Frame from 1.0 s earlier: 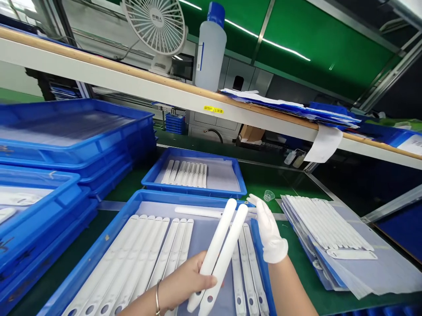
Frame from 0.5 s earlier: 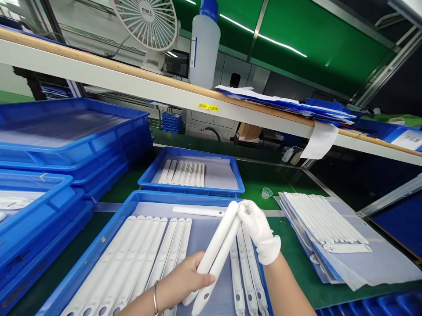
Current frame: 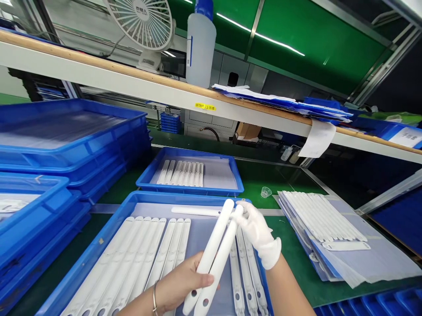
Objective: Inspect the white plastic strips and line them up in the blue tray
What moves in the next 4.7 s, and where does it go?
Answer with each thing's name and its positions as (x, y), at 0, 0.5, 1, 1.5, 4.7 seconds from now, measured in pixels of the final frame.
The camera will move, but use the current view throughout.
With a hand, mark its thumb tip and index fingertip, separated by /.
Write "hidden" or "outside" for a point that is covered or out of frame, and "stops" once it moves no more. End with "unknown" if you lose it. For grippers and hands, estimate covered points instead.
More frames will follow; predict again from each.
white plastic strip: (210, 255) (213, 256) (213, 256) (208, 255) (207, 244)
left hand: (215, 280)/(215, 269) (217, 288)/(218, 274) (216, 287)/(218, 273) (215, 275)/(216, 266) (207, 235)/(213, 231)
right hand: (235, 213)/(236, 207) (248, 205)/(248, 218) (247, 207)/(248, 218) (226, 227)/(235, 203) (259, 221)/(253, 216)

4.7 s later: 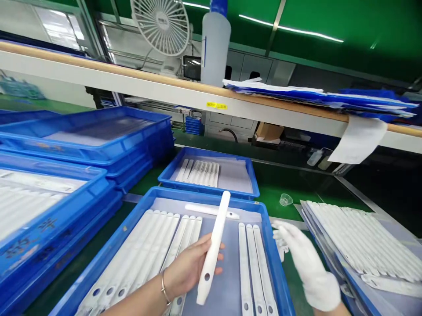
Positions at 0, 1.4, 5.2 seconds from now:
white plastic strip: (214, 247) (218, 259) (406, 309)
left hand: (215, 238)/(222, 235) (210, 241)/(218, 243) outside
right hand: (274, 233)/(267, 226) (246, 211)/(243, 203) (214, 236)/(217, 240)

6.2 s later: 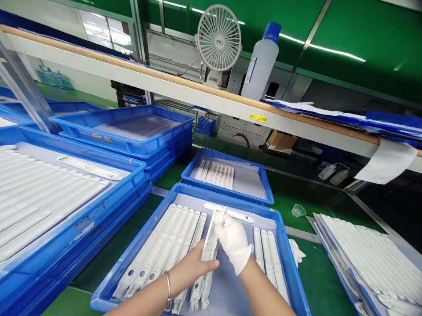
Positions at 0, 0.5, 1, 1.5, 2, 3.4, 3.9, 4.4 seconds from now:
white plastic strip: (205, 256) (224, 251) (233, 252) (233, 245) (231, 250) hidden hidden (229, 246)
white plastic strip: (212, 259) (234, 254) (241, 254) (241, 248) (243, 253) hidden hidden (239, 249)
left hand: (218, 260)/(217, 238) (234, 257)/(234, 253) (240, 252)/(243, 249) (246, 244)/(241, 242) (244, 245)/(242, 243) unknown

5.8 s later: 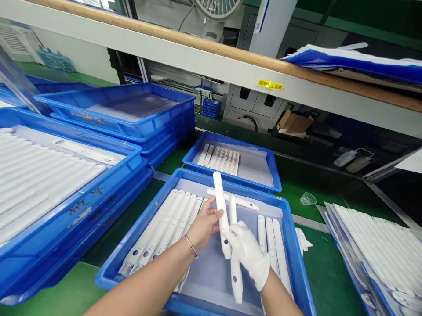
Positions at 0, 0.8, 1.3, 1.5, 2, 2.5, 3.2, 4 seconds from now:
white plastic strip: (222, 213) (235, 236) (235, 231) (236, 230) (233, 231) (231, 227) (239, 236) (244, 248)
white plastic strip: (235, 248) (244, 238) (243, 234) (244, 233) (245, 233) (241, 231) (249, 241) (256, 256)
left hand: (223, 210)/(218, 199) (238, 224)/(241, 215) (236, 224)/(241, 215) (237, 223)/(242, 214) (236, 220)/(238, 214) (240, 229)/(236, 213) (248, 249)/(247, 236) (250, 273)/(250, 263)
right hand: (226, 230)/(227, 244) (246, 217)/(242, 216) (241, 223)/(241, 216) (240, 225)/(241, 217) (250, 218)/(244, 212) (245, 221)/(241, 215) (248, 219)/(241, 216) (298, 204)/(292, 214)

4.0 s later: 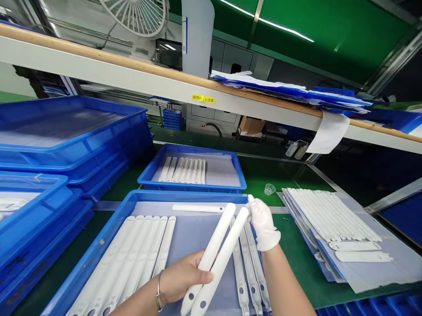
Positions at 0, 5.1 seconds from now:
white plastic strip: (209, 257) (193, 244)
white plastic strip: (221, 261) (204, 243)
left hand: (214, 281)/(218, 270) (201, 248)/(203, 238)
right hand: (252, 198)/(250, 209) (210, 230)/(206, 229)

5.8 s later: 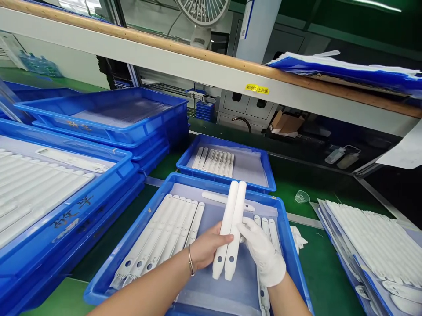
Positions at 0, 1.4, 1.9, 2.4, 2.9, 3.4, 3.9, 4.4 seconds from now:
white plastic strip: (226, 228) (229, 232) (230, 233) (230, 233) (231, 234) (231, 232) (229, 237) (228, 241)
white plastic strip: (235, 230) (243, 232) (237, 235) (237, 235) (237, 235) (237, 234) (239, 239) (239, 243)
left hand: (235, 237)/(236, 229) (230, 223)/(233, 216) (233, 229)/(230, 212) (232, 229)/(232, 212) (234, 233)/(230, 211) (237, 238)/(234, 213) (234, 238)/(233, 220) (234, 239)/(233, 221)
right hand: (239, 225)/(233, 223) (243, 226)/(239, 225) (241, 226)/(233, 222) (239, 225)/(231, 220) (233, 230)/(229, 224) (231, 233)/(229, 220) stops

